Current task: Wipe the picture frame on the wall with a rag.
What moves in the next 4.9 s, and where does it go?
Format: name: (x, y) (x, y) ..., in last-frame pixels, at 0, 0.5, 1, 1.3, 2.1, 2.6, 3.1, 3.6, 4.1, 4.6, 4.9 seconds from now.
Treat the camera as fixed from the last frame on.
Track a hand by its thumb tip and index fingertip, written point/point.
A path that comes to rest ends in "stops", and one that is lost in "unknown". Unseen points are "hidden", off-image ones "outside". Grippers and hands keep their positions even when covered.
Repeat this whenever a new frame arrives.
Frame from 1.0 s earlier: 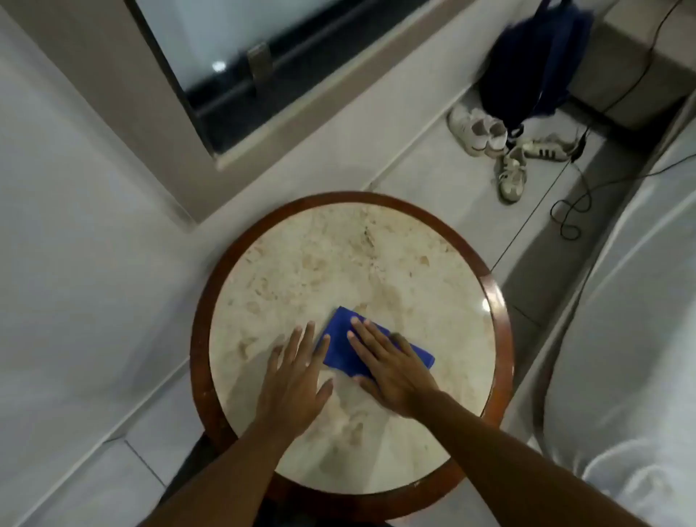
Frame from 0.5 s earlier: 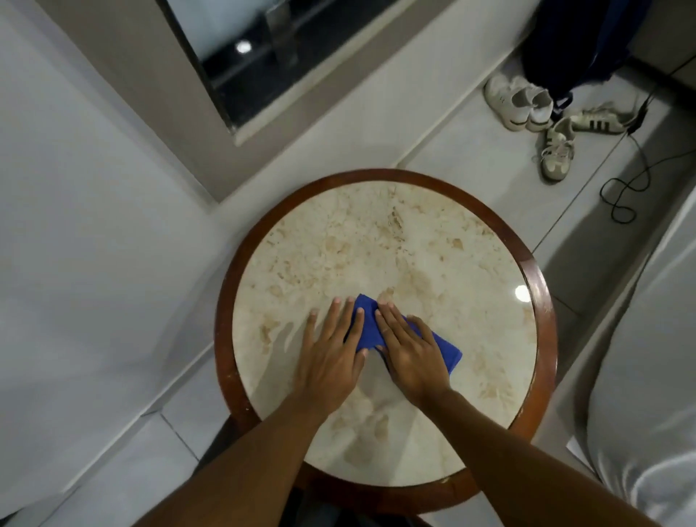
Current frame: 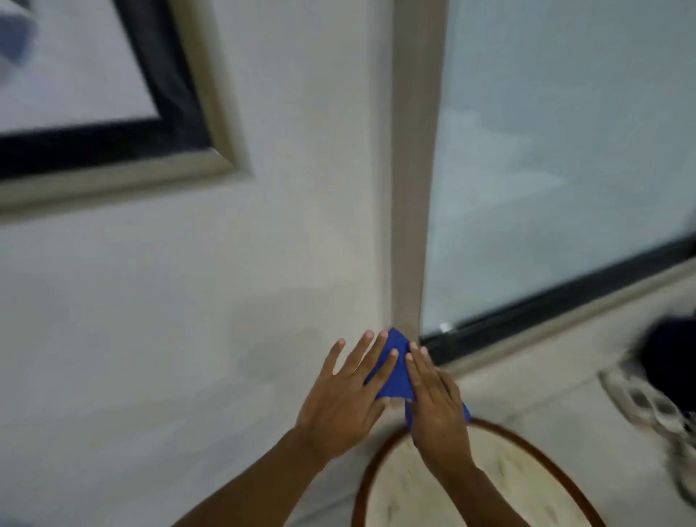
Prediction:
blue rag: (411, 380) (152, 50) outside outside outside outside (161, 104) outside (114, 114) outside outside
left hand: (389, 392)/(388, 346) (32, 12)/outside outside (10, 2)/outside outside (4, 1)/outside outside outside outside outside outside
right hand: (410, 395)/(411, 351) (157, 80)/(170, 10) (91, 3)/outside outside outside outside (106, 109)/(113, 41) outside (78, 104)/(124, 46) outside outside

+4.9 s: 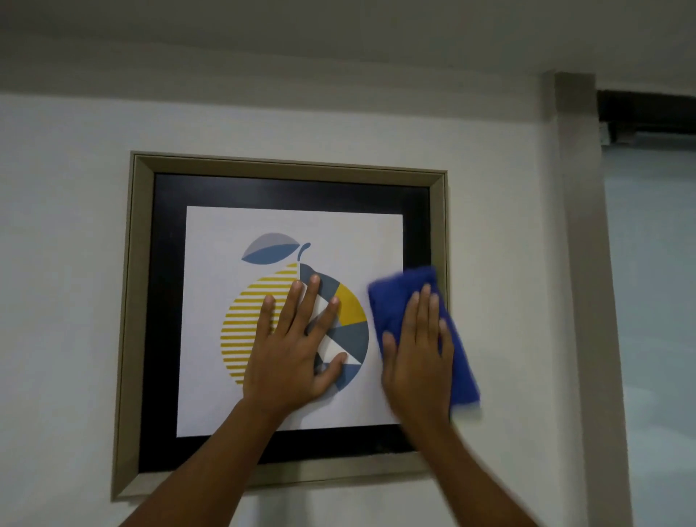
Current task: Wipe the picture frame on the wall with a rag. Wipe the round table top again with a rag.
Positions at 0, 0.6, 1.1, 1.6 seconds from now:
blue rag: (424, 337) (416, 259) (465, 455) outside
left hand: (342, 351)/(330, 294) (341, 353)/(332, 296) (407, 432)/(414, 378) outside
right hand: (389, 347)/(419, 315) (386, 266)/(415, 233) (464, 487)/(446, 431) outside

